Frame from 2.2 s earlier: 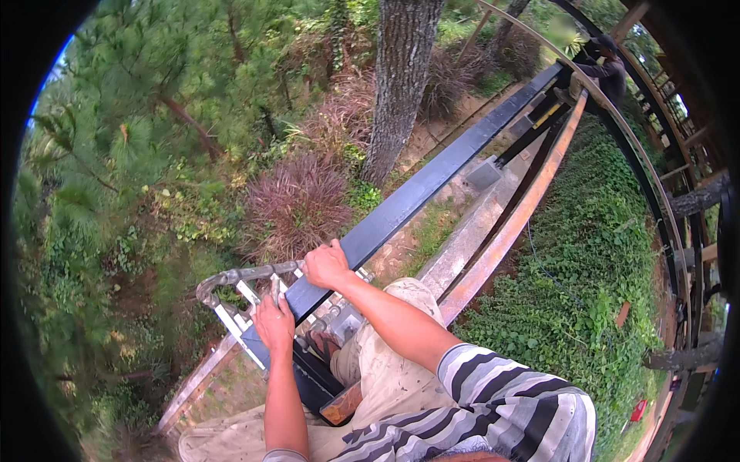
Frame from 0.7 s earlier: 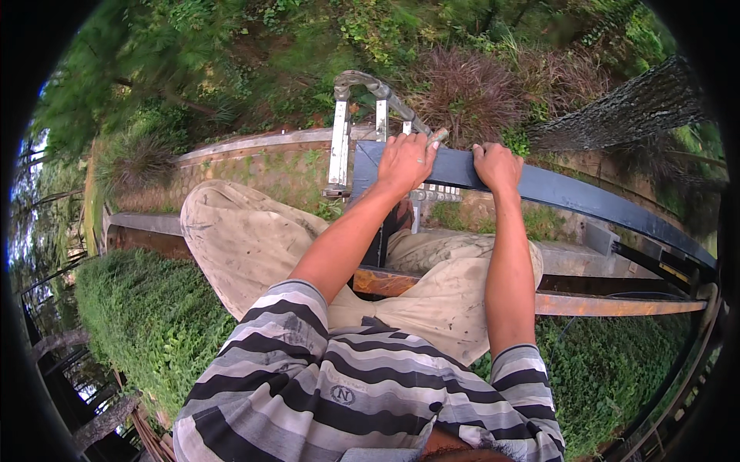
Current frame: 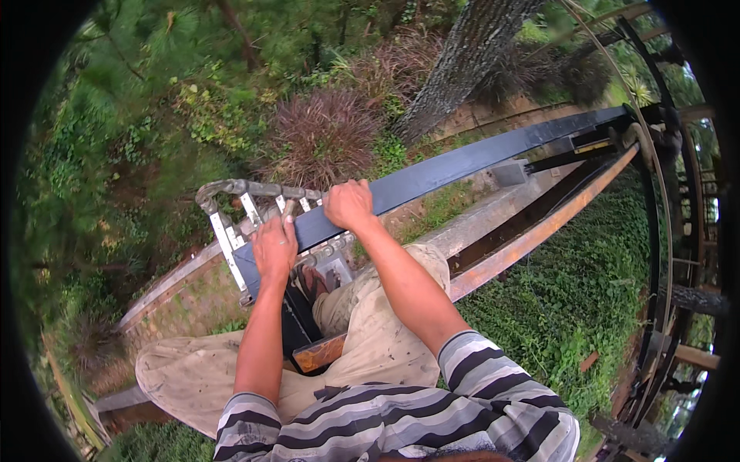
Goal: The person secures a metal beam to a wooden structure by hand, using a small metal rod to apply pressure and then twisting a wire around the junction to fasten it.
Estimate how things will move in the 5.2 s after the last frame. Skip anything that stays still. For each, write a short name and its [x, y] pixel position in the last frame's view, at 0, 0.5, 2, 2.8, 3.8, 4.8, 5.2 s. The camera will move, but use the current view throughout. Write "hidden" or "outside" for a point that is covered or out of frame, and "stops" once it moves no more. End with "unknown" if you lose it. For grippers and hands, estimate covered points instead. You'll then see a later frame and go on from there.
long dark blue metal beam: [445, 169] [484, 158] [479, 157] [429, 178] [426, 179] [473, 161] [475, 156]

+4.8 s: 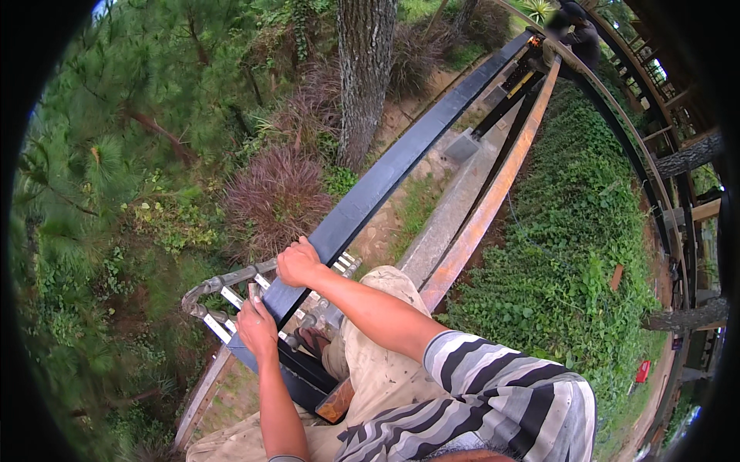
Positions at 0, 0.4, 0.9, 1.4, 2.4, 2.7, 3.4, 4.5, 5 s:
long dark blue metal beam: [393, 166] [392, 161] [367, 193] [354, 209] [390, 167] [393, 163] stops

